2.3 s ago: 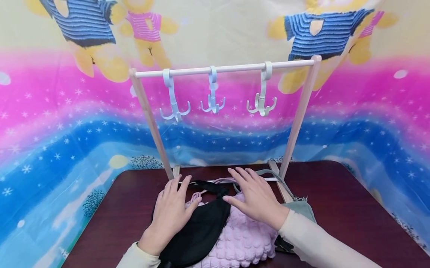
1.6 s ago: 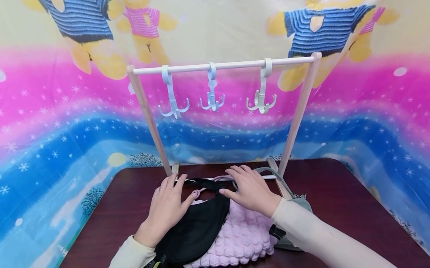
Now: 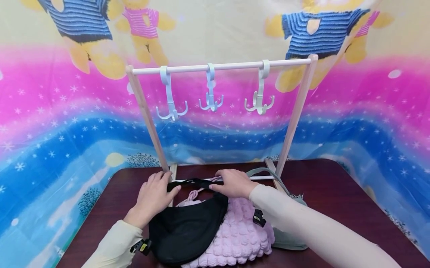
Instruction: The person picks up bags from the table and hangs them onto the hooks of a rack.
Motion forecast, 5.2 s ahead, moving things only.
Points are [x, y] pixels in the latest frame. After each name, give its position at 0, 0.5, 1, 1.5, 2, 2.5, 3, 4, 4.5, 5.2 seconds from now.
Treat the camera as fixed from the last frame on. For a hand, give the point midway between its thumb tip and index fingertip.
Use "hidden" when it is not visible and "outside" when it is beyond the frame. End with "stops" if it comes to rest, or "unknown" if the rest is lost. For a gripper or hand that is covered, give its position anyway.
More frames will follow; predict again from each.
left hand: [176, 180] [172, 178] [171, 179] [169, 183] [170, 189] [170, 190] [170, 189] [168, 189] [166, 190] [164, 189]

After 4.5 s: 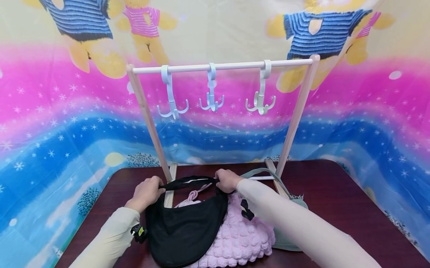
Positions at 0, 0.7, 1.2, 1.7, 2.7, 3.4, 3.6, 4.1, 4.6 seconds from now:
left hand: [166, 190] [164, 189] [161, 189] [160, 188] [157, 184] [156, 182] [156, 181] [155, 178] [153, 176]
right hand: [218, 183] [218, 184] [217, 181] [217, 180] [218, 178] [219, 177] [220, 175] [220, 171] [219, 168]

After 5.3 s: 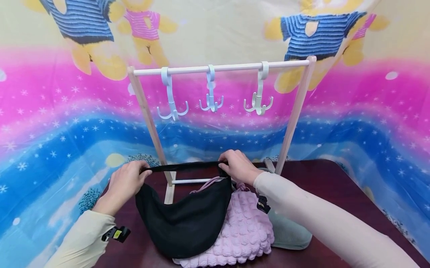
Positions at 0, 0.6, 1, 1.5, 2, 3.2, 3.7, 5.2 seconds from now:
black crescent shoulder bag: [183, 226] [184, 221] [184, 220] [184, 218] [183, 216] [182, 211] [183, 207] [182, 191]
left hand: [152, 170] [150, 166] [150, 165] [148, 163] [147, 161] [147, 157] [146, 155] [142, 145]
right hand: [219, 164] [220, 159] [220, 157] [220, 155] [220, 153] [218, 146] [218, 143] [218, 132]

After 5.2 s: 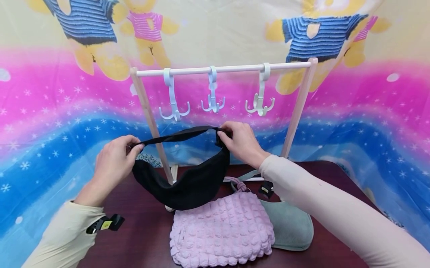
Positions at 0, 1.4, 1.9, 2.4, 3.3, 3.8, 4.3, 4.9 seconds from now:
black crescent shoulder bag: [183, 191] [182, 186] [180, 184] [178, 182] [176, 179] [175, 178] [174, 177] [171, 177]
left hand: [144, 145] [139, 135] [137, 133] [133, 130] [131, 123] [131, 118] [130, 115] [131, 113]
right hand: [220, 133] [219, 123] [218, 120] [217, 116] [216, 110] [216, 110] [214, 108] [209, 110]

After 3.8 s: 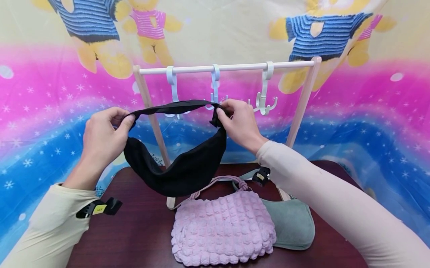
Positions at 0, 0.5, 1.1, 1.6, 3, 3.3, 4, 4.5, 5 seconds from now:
left hand: [134, 116] [133, 113] [133, 112] [130, 110] [136, 115] [138, 116] [141, 118] [143, 119] [144, 121]
right hand: [219, 108] [216, 107] [212, 108] [211, 109] [211, 113] [212, 114] [214, 115] [214, 116] [214, 119]

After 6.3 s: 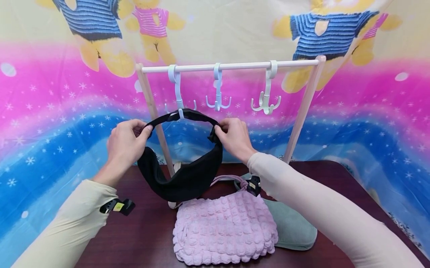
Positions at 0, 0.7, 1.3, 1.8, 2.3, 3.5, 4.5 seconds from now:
left hand: [151, 127] [155, 129] [158, 132] [159, 134] [160, 134] [159, 135] [159, 138]
right hand: [216, 126] [216, 130] [215, 133] [213, 137] [212, 138] [210, 139] [208, 142]

